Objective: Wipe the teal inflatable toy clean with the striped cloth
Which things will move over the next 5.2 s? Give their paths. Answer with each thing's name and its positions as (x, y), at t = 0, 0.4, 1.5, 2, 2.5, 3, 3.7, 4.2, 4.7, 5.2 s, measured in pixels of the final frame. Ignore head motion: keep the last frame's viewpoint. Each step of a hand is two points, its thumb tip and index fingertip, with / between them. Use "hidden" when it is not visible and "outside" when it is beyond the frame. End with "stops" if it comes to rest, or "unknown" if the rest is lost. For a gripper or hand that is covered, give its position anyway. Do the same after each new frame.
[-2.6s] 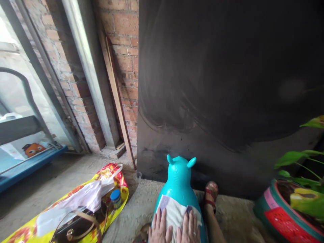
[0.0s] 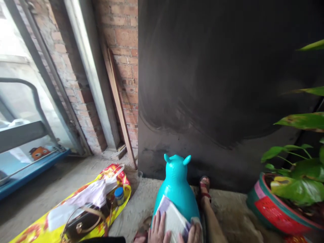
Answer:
white and purple striped cloth: (174, 221) (174, 223) (175, 226) (174, 223) (179, 241) (182, 242) (173, 207) (176, 227) (173, 208) (174, 207)
left hand: (167, 234)/(163, 216) (166, 233)/(162, 217) (169, 231)/(162, 213) (162, 228)/(159, 207) (168, 239)/(174, 238) outside/(165, 240) (159, 191)/(157, 189) outside (168, 212)/(164, 200) (167, 213)/(162, 201)
right hand: (190, 185)/(194, 178) (182, 215)/(191, 204) (183, 215)/(190, 205) (190, 208)/(189, 213) outside (203, 235)/(206, 240) (198, 188)/(200, 191) outside (176, 210)/(178, 197) (177, 211)/(182, 199)

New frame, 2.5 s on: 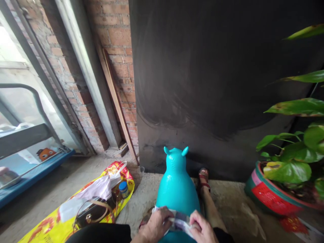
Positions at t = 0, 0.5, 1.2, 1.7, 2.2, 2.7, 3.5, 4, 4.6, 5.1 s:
white and purple striped cloth: (179, 222) (181, 222) (172, 193) (176, 212) (174, 196) (174, 196) (176, 192) (177, 197) (175, 201) (174, 196)
left hand: (169, 222)/(174, 221) (166, 228)/(166, 222) (158, 180)/(156, 179) (157, 237)/(158, 229) (169, 200)/(165, 190) (168, 201)/(164, 191) (172, 193)/(168, 184) (169, 199)/(166, 190) (168, 203)/(165, 193) (167, 200)/(164, 191)
right hand: (190, 226)/(192, 228) (199, 215)/(201, 218) (194, 175)/(196, 178) (206, 242)/(201, 241) (177, 198)/(178, 187) (177, 199)/(181, 189) (180, 192)/(184, 182) (178, 200)/(184, 190) (177, 204)/(184, 195) (175, 200)/(181, 189)

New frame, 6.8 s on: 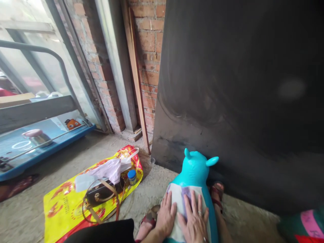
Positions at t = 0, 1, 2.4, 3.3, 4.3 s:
white and purple striped cloth: (181, 206) (190, 214) (191, 210) (185, 211) (183, 222)
left hand: (173, 205)/(169, 194) (182, 227)/(182, 207) (187, 217)/(185, 198) (180, 218)/(175, 200) (178, 233)/(172, 212)
right hand: (181, 213)/(185, 197) (199, 222)/(200, 214) (199, 207)/(207, 202) (190, 218)/(194, 205) (186, 235)/(191, 220)

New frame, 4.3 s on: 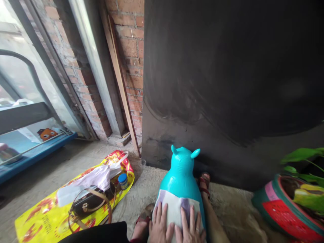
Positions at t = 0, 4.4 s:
right hand: (178, 223)/(182, 209) (190, 189)/(192, 180)

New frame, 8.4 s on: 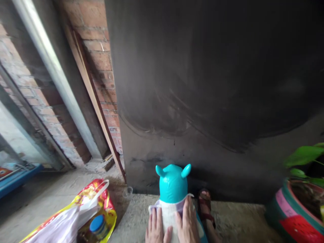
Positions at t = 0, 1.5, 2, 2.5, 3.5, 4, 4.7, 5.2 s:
white and purple striped cloth: (170, 217) outside (177, 242) outside (180, 240) outside outside outside
left hand: (171, 212)/(164, 198) outside outside/(164, 220) outside outside/(168, 234) outside/(168, 233) outside/(160, 239) outside

